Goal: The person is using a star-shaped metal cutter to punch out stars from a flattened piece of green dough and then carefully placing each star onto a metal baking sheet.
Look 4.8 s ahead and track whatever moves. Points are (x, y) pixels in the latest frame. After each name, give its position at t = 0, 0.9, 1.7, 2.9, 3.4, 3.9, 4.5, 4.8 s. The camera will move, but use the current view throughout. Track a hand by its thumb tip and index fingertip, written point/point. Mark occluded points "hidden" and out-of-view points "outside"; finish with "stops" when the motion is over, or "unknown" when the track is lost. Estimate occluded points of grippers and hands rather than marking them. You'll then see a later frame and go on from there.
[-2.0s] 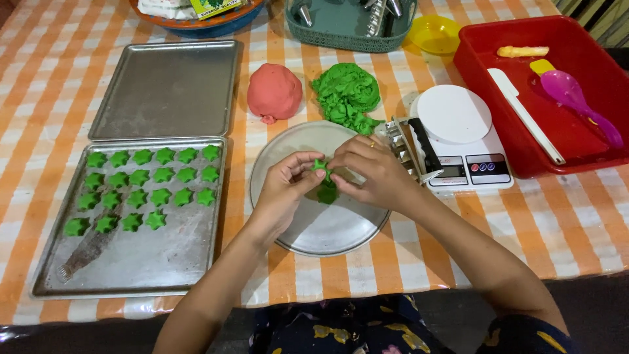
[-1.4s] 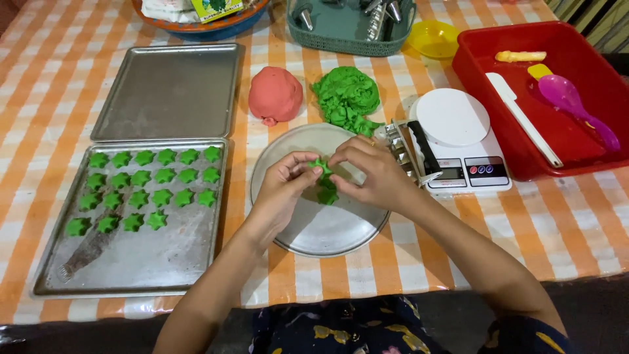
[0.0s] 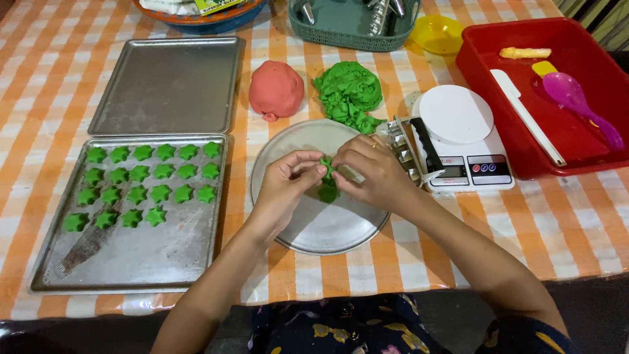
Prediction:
green dough star: (326, 165) (324, 169) (231, 179) (185, 216) stops
small green dough scrap: hidden hidden (320, 170) (320, 170) (320, 170) (320, 170) (332, 162) (338, 159)
left hand: (326, 169)/(324, 155) (321, 165)/(325, 153) (243, 193)/(231, 167) (155, 225)/(153, 214) (184, 224)/(176, 210) (197, 221)/(187, 202) (318, 173)/(317, 172) (316, 169)/(320, 166)
right hand: (332, 169)/(332, 166) (343, 156)/(337, 153) (342, 157)/(337, 154) (340, 163)/(334, 164) (336, 167)/(329, 168) (352, 162)/(336, 161) (347, 182)/(340, 167) (349, 175)/(336, 156)

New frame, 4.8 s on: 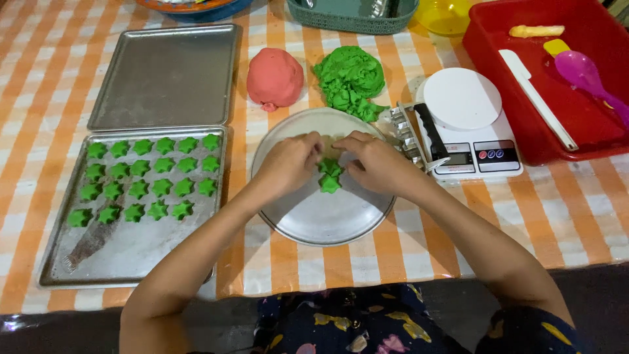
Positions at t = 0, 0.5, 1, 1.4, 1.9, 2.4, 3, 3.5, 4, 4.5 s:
green dough star: (330, 168) (330, 168) (334, 166) (318, 134) (318, 158) (319, 166) (317, 159) (323, 163) stops
small green dough scrap: (337, 147) (347, 140) (353, 137) hidden hidden hidden hidden hidden hidden hidden
left hand: (315, 158)/(319, 155) (330, 154)/(336, 145) (333, 168)/(341, 157) (317, 144)/(328, 126) (317, 165)/(316, 141) (326, 170)/(321, 147) (308, 163)/(313, 146) (315, 168)/(319, 149) (321, 172)/(321, 153) (321, 172)/(318, 154)
right hand: (349, 163)/(335, 145) (351, 137)/(348, 129) (360, 137)/(349, 130) (361, 102)/(353, 95) (350, 127)/(340, 117) (338, 168)/(331, 160) (338, 159)/(328, 145) (332, 164)/(326, 158) (333, 167)/(328, 161) (333, 170)/(329, 164)

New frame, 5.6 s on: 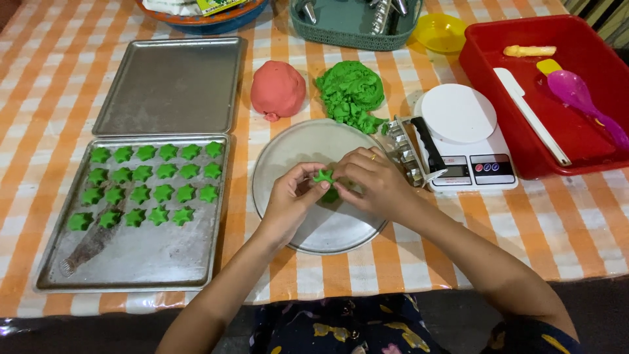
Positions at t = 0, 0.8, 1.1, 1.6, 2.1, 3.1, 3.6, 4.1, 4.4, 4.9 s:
green dough star: (323, 178) (323, 179) (325, 179) (325, 178) (329, 182) (331, 175) (329, 178) (277, 190) (210, 214) (211, 213)
left hand: (331, 184)/(328, 168) (332, 184)/(331, 172) (334, 181)/(339, 172) (325, 179)/(326, 171) (325, 179)/(326, 172) (328, 180)/(327, 167) (338, 186)/(330, 172) (269, 199)/(270, 187) (200, 215)/(202, 206) (199, 212)/(199, 210)
right hand: (335, 181)/(334, 177) (332, 183)/(331, 177) (335, 183)/(335, 180) (335, 182)/(332, 174) (337, 180)/(334, 175) (337, 184)/(339, 158) (338, 181)/(334, 165) (347, 163)/(343, 150) (344, 164)/(339, 152) (342, 172)/(335, 161)

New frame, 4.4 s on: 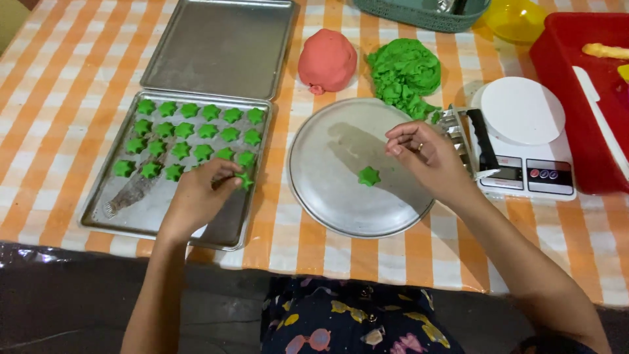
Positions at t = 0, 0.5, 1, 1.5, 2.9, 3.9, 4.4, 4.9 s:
green dough star: (369, 176) (369, 176) (369, 176) (369, 176) (260, 148) (119, 189) stops
left hand: (239, 179)/(241, 170) (236, 176)/(235, 174) (238, 186)/(235, 171) (245, 188)/(242, 173) (258, 155)/(263, 139) (108, 188)/(106, 183) (103, 193)/(109, 187) (370, 131)/(366, 113)
right hand: (392, 148)/(388, 135) (388, 156)/(382, 144) (386, 159)/(379, 153) (385, 168)/(376, 160) (393, 169)/(382, 159) (393, 167)/(380, 154) (393, 167)/(380, 155) (388, 170)/(382, 165)

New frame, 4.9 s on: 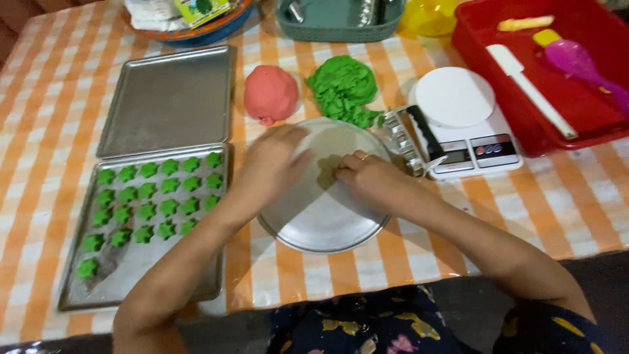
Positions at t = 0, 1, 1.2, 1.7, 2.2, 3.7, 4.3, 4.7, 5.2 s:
white spatula: (530, 90) (530, 90) (530, 90) (530, 90) (528, 82) (539, 64) (543, 50) stops
left hand: (315, 150)/(309, 135) (344, 109)/(336, 83) (325, 99)/(340, 75) (381, 112)/(335, 77) (340, 103)/(338, 85) (323, 99)/(329, 101) (340, 96)/(328, 88) (319, 119)/(328, 86) (317, 105)/(328, 96)
right hand: (346, 181)/(340, 177) (350, 179)/(350, 183) (360, 185)/(340, 177) (530, 78)/(534, 86) (519, 86)/(524, 96) (535, 91)/(540, 94) (534, 93)/(542, 80) (533, 90)/(538, 82) (533, 85)/(539, 78)

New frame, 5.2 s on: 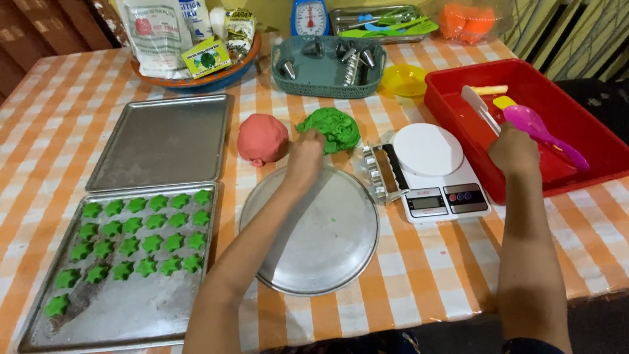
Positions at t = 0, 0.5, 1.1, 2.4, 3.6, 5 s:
white spatula: (488, 118) (387, 120) (337, 144) (325, 154) (340, 143) (487, 129)
lump of green dough: (327, 131) (330, 130) (318, 126) (321, 127) (299, 116) (426, 143)
left hand: (307, 151)/(317, 144) (318, 150)/(315, 149) (313, 137)/(315, 136) (311, 142)/(315, 144) (307, 116)/(304, 110) (427, 88)/(434, 76)
right hand: (495, 143)/(499, 137) (422, 160)/(411, 145) (364, 162)/(347, 139) (355, 164)/(342, 151) (351, 144)/(344, 133) (413, 136)/(420, 114)

